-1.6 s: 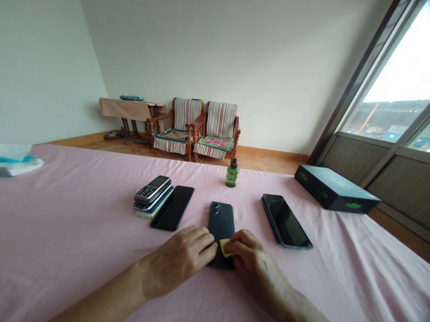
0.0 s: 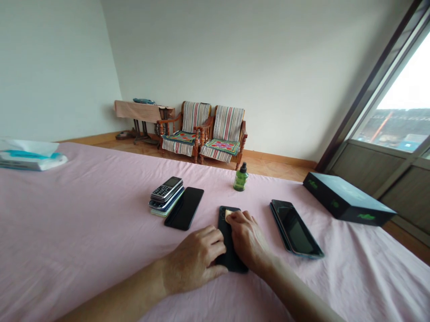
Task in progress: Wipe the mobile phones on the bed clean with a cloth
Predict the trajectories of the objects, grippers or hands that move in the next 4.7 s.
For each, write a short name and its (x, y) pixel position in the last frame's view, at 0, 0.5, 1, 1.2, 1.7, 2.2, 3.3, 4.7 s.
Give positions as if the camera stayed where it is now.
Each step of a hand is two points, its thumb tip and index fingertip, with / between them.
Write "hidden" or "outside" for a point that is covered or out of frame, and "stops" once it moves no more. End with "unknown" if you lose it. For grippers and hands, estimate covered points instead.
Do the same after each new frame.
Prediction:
small yellow cloth: (229, 216) (228, 207) (235, 216) (236, 237) (232, 220) (226, 206) (226, 211) (223, 211)
left hand: (227, 273)/(229, 259) (228, 273)/(230, 259) (227, 275)/(229, 258) (226, 273)/(228, 259) (226, 275)/(220, 263) (224, 276)/(221, 263) (225, 275)/(223, 263) (226, 275)/(224, 262)
right hand: (236, 228)/(225, 225) (235, 217)/(225, 211) (242, 230)/(231, 226) (246, 256)/(230, 250) (239, 236)/(228, 232) (233, 215)/(222, 211) (232, 216)/(226, 219) (230, 216)/(223, 216)

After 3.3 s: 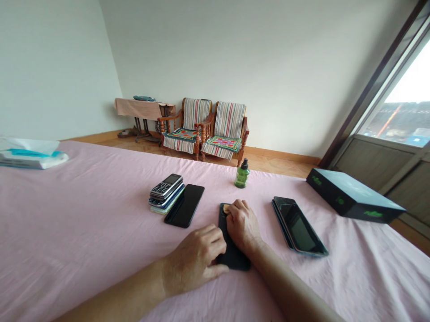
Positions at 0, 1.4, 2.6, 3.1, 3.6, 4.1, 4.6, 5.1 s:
dark teal smartphone with rear cameras: (230, 238) (229, 241) (232, 228) (232, 235) stops
small yellow cloth: (226, 208) (223, 209) (218, 239) (232, 261) (235, 257) (243, 235) (244, 235) (233, 214)
left hand: (225, 273)/(223, 261) (226, 273)/(224, 261) (224, 269)/(231, 224) (225, 280)/(231, 230) stops
right hand: (232, 214)/(226, 216) (231, 214)/(223, 213) (223, 254)/(214, 249) (238, 266)/(230, 275) (241, 264)/(231, 270) (255, 248)/(239, 244) (254, 245)/(240, 243) (240, 222)/(232, 222)

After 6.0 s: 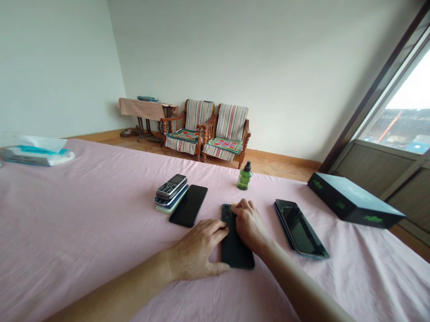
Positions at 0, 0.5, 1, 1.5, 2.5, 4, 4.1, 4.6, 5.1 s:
small yellow cloth: (234, 208) (230, 218) (232, 207) (240, 210) (236, 229) (225, 209) (224, 210) (226, 209) (232, 209)
left hand: (228, 274)/(233, 234) (227, 274)/(233, 236) (228, 274)/(233, 237) (228, 274)/(232, 236) (228, 272)/(231, 244) (227, 271)/(230, 247) (227, 271)/(230, 247) (227, 271)/(231, 244) (227, 272)/(231, 243)
right hand: (240, 215)/(231, 213) (237, 228)/(227, 225) (236, 214)/(231, 213) (244, 220)/(239, 216) (240, 241)/(229, 238) (233, 216)/(223, 215) (233, 216)/(223, 215) (235, 216)/(225, 214) (241, 216)/(230, 213)

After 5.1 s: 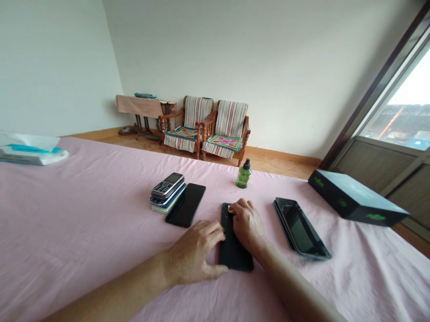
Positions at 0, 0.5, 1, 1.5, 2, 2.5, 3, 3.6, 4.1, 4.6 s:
dark teal smartphone with rear cameras: (233, 237) (234, 236) (232, 235) (234, 235) (236, 232) (237, 234) (224, 215) (229, 215) (263, 219) (300, 222)
small yellow cloth: (230, 208) (233, 206) (230, 211) (230, 262) (238, 234) (260, 247) (254, 252) (252, 254) (294, 237) (306, 231)
left hand: (224, 274)/(229, 243) (225, 273)/(229, 243) (224, 273)/(228, 244) (223, 268)/(231, 243) (224, 265)/(233, 245) (234, 268)/(237, 241) (219, 228)/(218, 228) (222, 222)/(216, 220) unknown
right hand: (239, 215)/(228, 213) (240, 212)/(230, 207) (239, 223)/(226, 218) (241, 266)/(226, 270) (242, 239)/(234, 237) (258, 231)/(254, 233) (248, 236)/(244, 242) (245, 240)/(239, 243) (290, 222)/(279, 222) unknown

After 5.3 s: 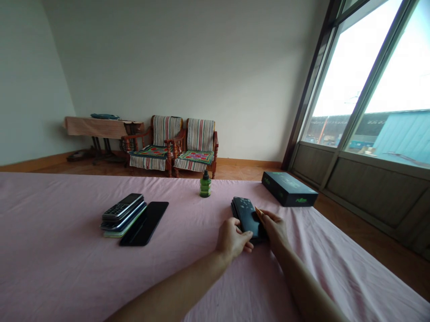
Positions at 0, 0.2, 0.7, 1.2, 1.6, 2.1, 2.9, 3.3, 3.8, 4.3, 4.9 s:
small yellow cloth: (260, 216) (260, 217) (260, 214) (242, 215) (241, 214) (240, 217) (239, 217) (237, 218) (233, 221) (219, 228) (193, 214)
black smartphone: (145, 223) (145, 223) (145, 223) (145, 223) (145, 223) (149, 221) (150, 222) (179, 233) (191, 240) stops
left hand: (254, 231)/(246, 224) (254, 236)/(245, 223) (236, 235)/(230, 218) (195, 295)/(221, 292) (186, 259)/(195, 264) (151, 237)/(156, 222) (150, 239)/(151, 216) (175, 252)/(175, 217) (190, 271)/(190, 255) (187, 274)/(193, 264) (184, 272)/(188, 271)
right hand: (258, 212)/(256, 212) (257, 211)/(255, 211) (260, 211)/(257, 209) (246, 218)/(240, 214) (248, 218)/(241, 215) (245, 220)/(240, 217) (244, 221)/(239, 218) (243, 221)/(237, 218) (241, 225)/(232, 221) (227, 232)/(216, 229) (199, 213)/(189, 215)

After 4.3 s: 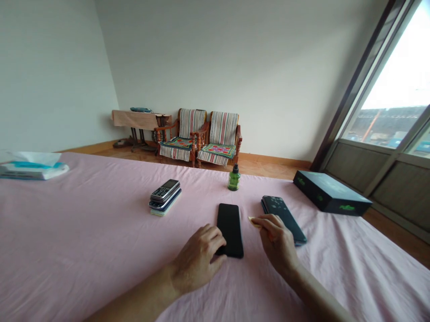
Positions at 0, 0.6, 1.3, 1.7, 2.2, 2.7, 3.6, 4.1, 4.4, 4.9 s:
small yellow cloth: (253, 221) (223, 204) (219, 207) (217, 210) (217, 230) (216, 258) (234, 253) (223, 253) (241, 251) (225, 256)
left hand: (224, 258)/(230, 250) (221, 255)/(225, 255) (222, 256)/(225, 256) (216, 256)/(222, 253) (202, 248)/(214, 240) (203, 245)/(220, 240) (211, 245)/(227, 248) stops
right hand: (263, 226)/(250, 222) (230, 204)/(220, 204) (223, 208)/(219, 214) (221, 216)/(217, 221) (218, 239)/(212, 239) (223, 264)/(218, 272) (239, 260)/(231, 266) (227, 263)/(218, 265) (245, 251)/(238, 261) (230, 264)/(222, 268)

